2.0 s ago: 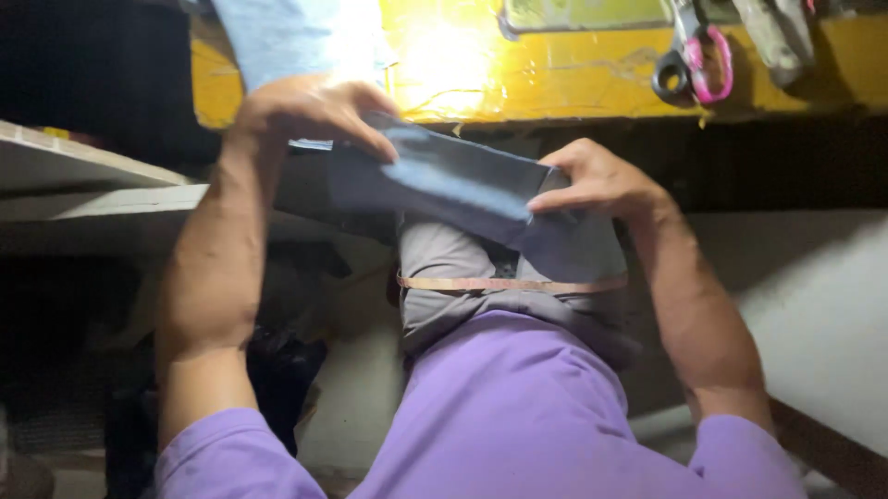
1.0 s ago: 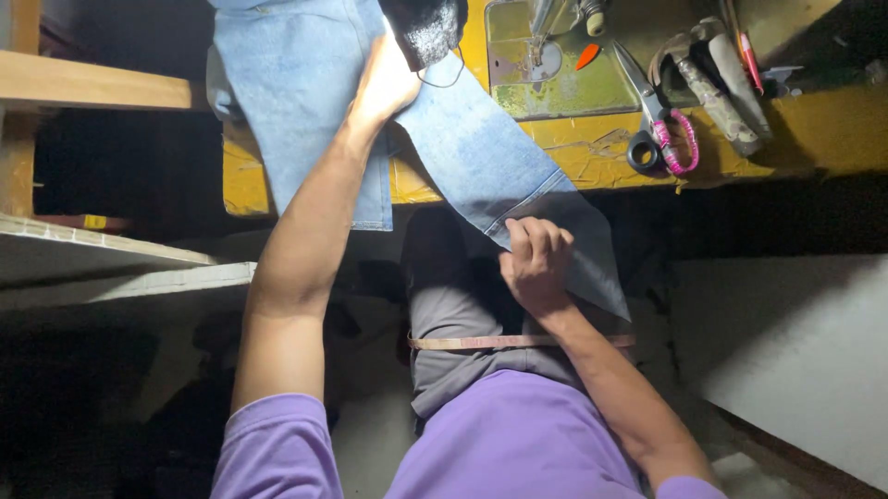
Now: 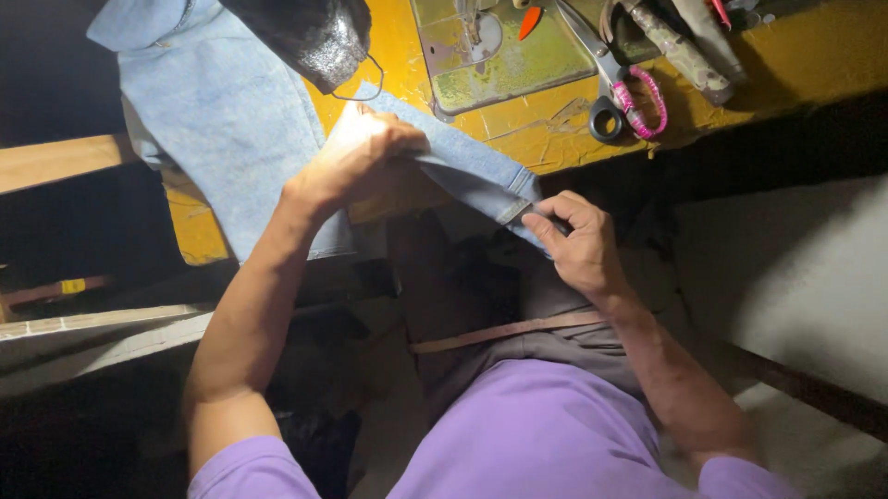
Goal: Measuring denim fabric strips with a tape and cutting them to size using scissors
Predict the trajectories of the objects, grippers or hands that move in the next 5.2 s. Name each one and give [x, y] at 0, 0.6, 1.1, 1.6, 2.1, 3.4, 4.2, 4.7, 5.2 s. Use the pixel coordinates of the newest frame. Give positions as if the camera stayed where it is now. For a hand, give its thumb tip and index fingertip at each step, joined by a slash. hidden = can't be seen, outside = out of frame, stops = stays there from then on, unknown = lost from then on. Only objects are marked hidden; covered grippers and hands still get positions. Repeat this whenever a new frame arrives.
light blue denim strip: [469, 169] [467, 177] [467, 179] [466, 177] [461, 176] [454, 178] [448, 262] [448, 238] [491, 219]
left hand: [423, 174]/[412, 170] [416, 156]/[411, 159] [420, 160]/[414, 159] [420, 163]/[409, 164] [416, 158]/[409, 152] [385, 100]/[380, 90] [348, 236]/[331, 192] [381, 148]/[381, 145] [482, 105]/[474, 104]
right hand: [526, 218]/[531, 223] [531, 216]/[544, 236] [511, 211]/[534, 215] [514, 200]/[527, 216] [514, 194]/[529, 211] [523, 217]/[543, 239] [540, 287]/[518, 271] [504, 320]/[493, 314] [488, 295]/[479, 332]

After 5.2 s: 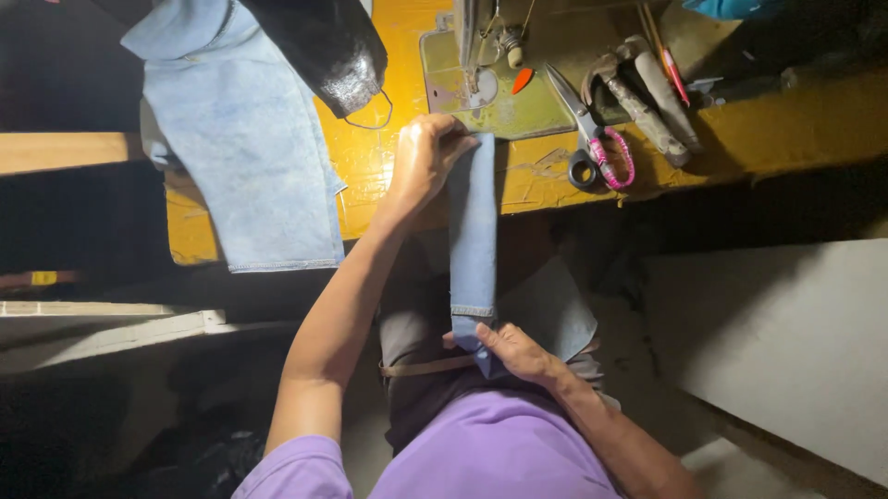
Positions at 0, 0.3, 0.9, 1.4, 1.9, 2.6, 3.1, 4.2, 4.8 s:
light blue denim strip: [473, 247] [474, 242] [475, 228] [469, 229] [471, 228] [472, 226] [470, 228] [488, 206] [488, 217]
pink measuring tape: [451, 363] [451, 363] [451, 363] [451, 363] [451, 363] [451, 363] [451, 363] [488, 350] [450, 373]
left hand: [473, 144]/[467, 142] [475, 148]/[463, 145] [468, 114]/[454, 114] [446, 132]/[442, 116] [437, 120]/[429, 111] [446, 128]/[435, 125] [442, 119]/[431, 116] [488, 176]/[476, 124] [482, 183]/[474, 129]
right hand: [464, 319]/[453, 355] [478, 316]/[498, 335] [462, 199]/[477, 141] [453, 200]/[472, 135] [454, 201]/[467, 131] [450, 202]/[466, 128] [449, 207]/[469, 127] [491, 349]/[511, 321] [461, 378]/[476, 372]

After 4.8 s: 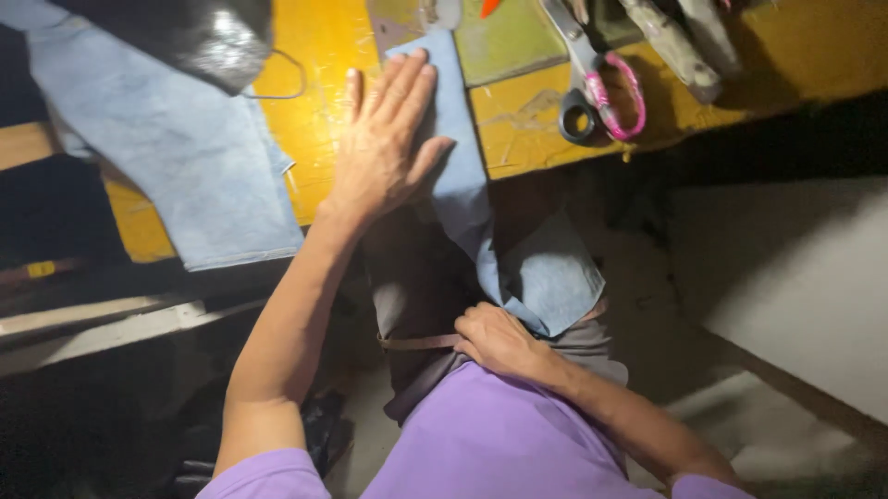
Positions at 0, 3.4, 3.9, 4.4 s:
light blue denim strip: [461, 180] hidden hidden [481, 182]
pink measuring tape: [444, 341] hidden hidden [738, 307]

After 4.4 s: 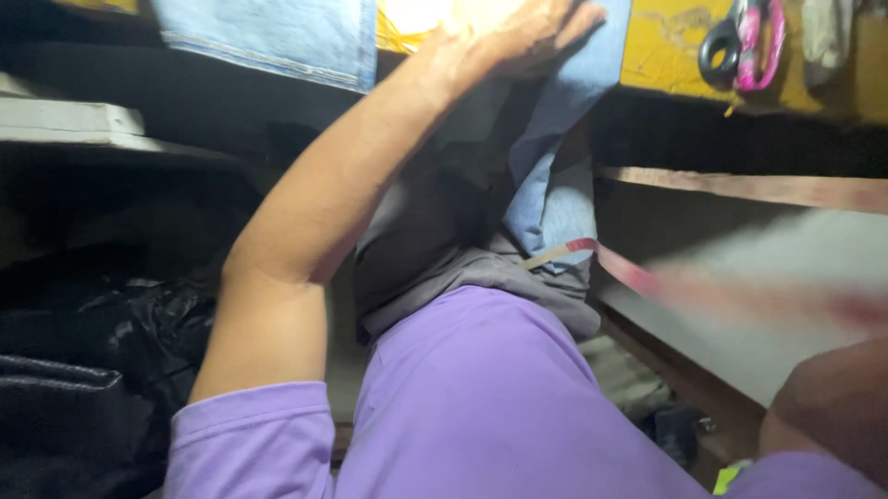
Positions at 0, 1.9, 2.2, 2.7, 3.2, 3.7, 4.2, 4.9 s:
light blue denim strip: [562, 104] hidden [555, 57] [554, 67] [557, 62] [563, 58] [557, 67] [557, 59]
pink measuring tape: [680, 288] [484, 256] [436, 242] [558, 234] [561, 235] [655, 109] [664, 31] outside
right hand: [857, 263]/[856, 274] [341, 245]/[345, 255] [452, 269]/[456, 266] [592, 238]/[574, 240] [584, 238]/[596, 252] [715, 136]/[700, 143] [720, 10]/[705, 13] outside

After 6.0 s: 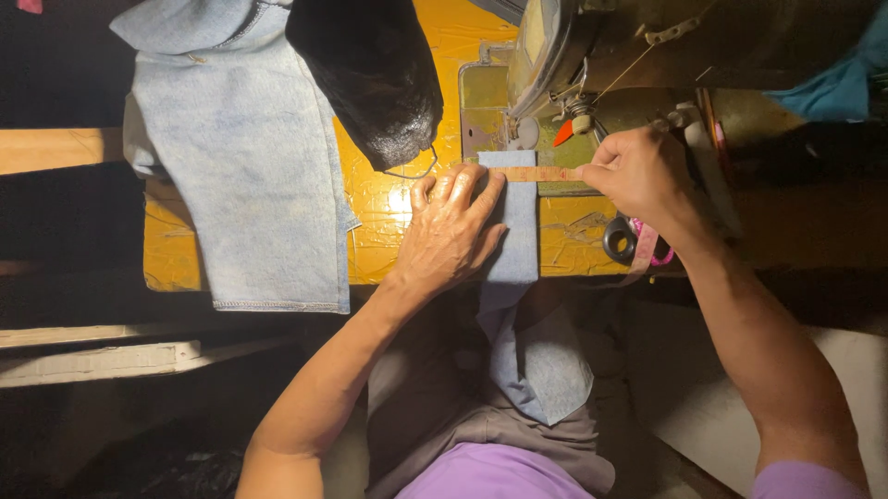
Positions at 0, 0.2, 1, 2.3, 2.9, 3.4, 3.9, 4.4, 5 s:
pink measuring tape: [558, 175] [558, 175] [551, 171] [530, 172] [496, 176] [494, 173] [524, 178] [551, 236] [559, 233]
orange tailor's chalk: [563, 133] [563, 133] [565, 136] [545, 149] [505, 164] [501, 150] [547, 192] [575, 184] [578, 204]
left hand: [500, 226]/[503, 177] [499, 227]/[504, 184] [505, 226]/[509, 182] [506, 226]/[505, 182] [504, 227]/[502, 184] [505, 227]/[503, 184] [506, 230]/[501, 185] [516, 224]/[508, 190] [524, 210]/[519, 176]
right hand: [583, 177]/[596, 179] [582, 176]/[595, 167] [576, 147]/[572, 137] [552, 159]/[545, 148] [511, 168]/[507, 163] [503, 157]/[503, 148] [555, 193]/[560, 194] [573, 189]/[579, 187] [577, 209]/[577, 199]

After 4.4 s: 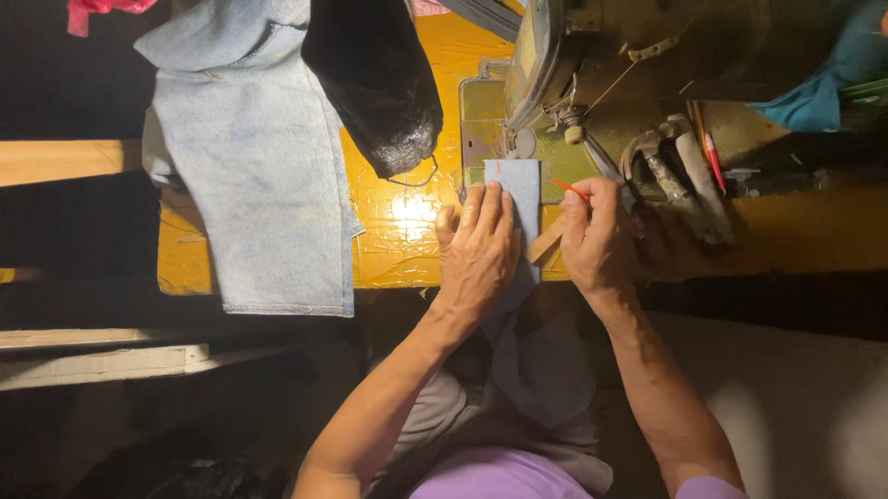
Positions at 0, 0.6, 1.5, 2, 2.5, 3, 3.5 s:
light blue denim strip: [523, 280] [527, 272] [529, 270] [538, 263] [527, 261] [527, 261] [534, 254]
pink measuring tape: [548, 240] [556, 236] [639, 322] [624, 336] [572, 358] [558, 242] [547, 226]
orange tailor's chalk: [570, 190] [572, 209] [667, 299] [661, 318] [582, 339] [593, 227] [579, 213]
left hand: [515, 229]/[507, 196] [523, 216]/[517, 183] [524, 206]/[520, 176] [528, 248]/[533, 221] [555, 371]/[561, 379] [526, 244]/[512, 248] [533, 273]/[525, 234]
right hand: [569, 195]/[574, 193] [572, 213]/[572, 203] [678, 308]/[682, 298] [664, 327]/[666, 314] [596, 341]/[595, 340] [583, 228]/[592, 223] [572, 215]/[578, 208]

